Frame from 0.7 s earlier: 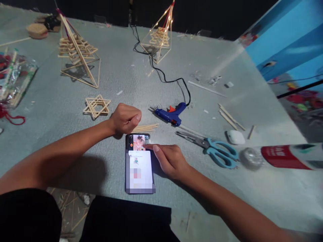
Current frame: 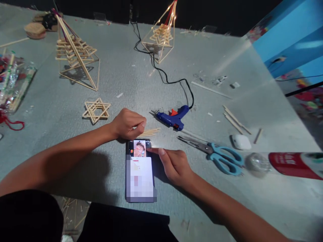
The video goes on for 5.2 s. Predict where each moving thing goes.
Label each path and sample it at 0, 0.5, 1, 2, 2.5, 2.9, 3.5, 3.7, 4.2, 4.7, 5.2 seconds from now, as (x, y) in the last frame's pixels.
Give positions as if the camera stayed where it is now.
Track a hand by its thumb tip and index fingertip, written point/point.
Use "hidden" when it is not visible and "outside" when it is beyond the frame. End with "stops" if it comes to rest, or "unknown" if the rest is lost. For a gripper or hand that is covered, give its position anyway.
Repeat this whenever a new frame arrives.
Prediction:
left hand: (144, 124)/(136, 131) (143, 120)/(136, 129) (143, 128)/(134, 135) (144, 134)/(135, 139) stops
right hand: (160, 152)/(147, 151) (161, 180)/(147, 178) (160, 190)/(144, 182) (159, 166)/(147, 161) (159, 190)/(143, 180) (158, 188)/(143, 179) (157, 189)/(142, 180) (155, 180)/(143, 172) (157, 163)/(146, 156) (160, 167)/(146, 161) (159, 179)/(145, 173)

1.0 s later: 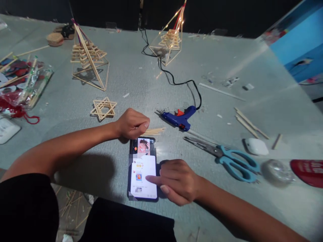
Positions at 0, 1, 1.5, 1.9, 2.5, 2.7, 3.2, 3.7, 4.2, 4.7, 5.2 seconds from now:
left hand: (147, 125)/(139, 132) (149, 131)/(139, 135) stops
right hand: (162, 187)/(146, 179) (163, 163)/(151, 159) (161, 186)/(146, 177) (160, 185)/(146, 176) (159, 185)/(145, 176) (158, 177)/(146, 169) (161, 161)/(150, 153) (163, 165)/(150, 158) (162, 177)/(148, 169) (158, 164)/(148, 156) (162, 162)/(150, 151)

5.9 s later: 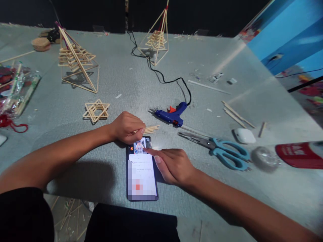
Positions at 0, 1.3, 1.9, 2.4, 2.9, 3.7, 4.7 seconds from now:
white earbud charging case: (244, 136) hidden hidden (237, 123) (183, 160) (180, 166) (164, 123)
left hand: (142, 130)/(134, 136) (108, 114)/(116, 151) (135, 119)/(130, 150) (163, 116)/(157, 132) (183, 162)/(178, 154) (195, 140)/(194, 118) (151, 86)/(171, 99)
right hand: (157, 158)/(145, 151) (217, 127)/(215, 125) (213, 126)/(219, 120) (216, 126)/(215, 109) (181, 166)/(184, 141) (158, 165)/(164, 133) (182, 136)/(170, 124)

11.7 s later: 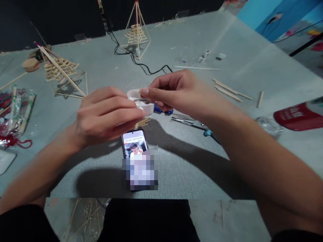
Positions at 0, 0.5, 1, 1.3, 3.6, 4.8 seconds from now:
white earbud charging case: (142, 104) (140, 107) (143, 96) (140, 95) hidden (183, 98)
white wireless earbud: (138, 105) (136, 100) (138, 90) (136, 93) hidden hidden
left hand: (141, 120)/(143, 114) (135, 112)/(141, 98) (137, 115)/(137, 70) (137, 113)/(139, 95) unknown
right hand: (134, 94)/(145, 102) (134, 96)/(145, 104) (142, 78)/(149, 93) (143, 78)/(151, 94) (171, 103)/(167, 104) (153, 150)/(157, 154)

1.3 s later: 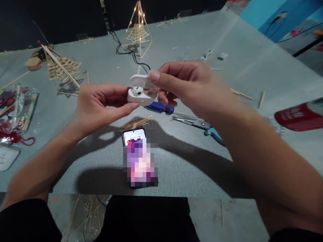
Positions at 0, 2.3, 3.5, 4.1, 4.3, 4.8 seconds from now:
white earbud charging case: (142, 93) hidden (184, 97) stops
right hand: (145, 76)/(153, 93) (172, 101)/(168, 103) (154, 148)/(158, 152) (152, 148)/(156, 151) stops

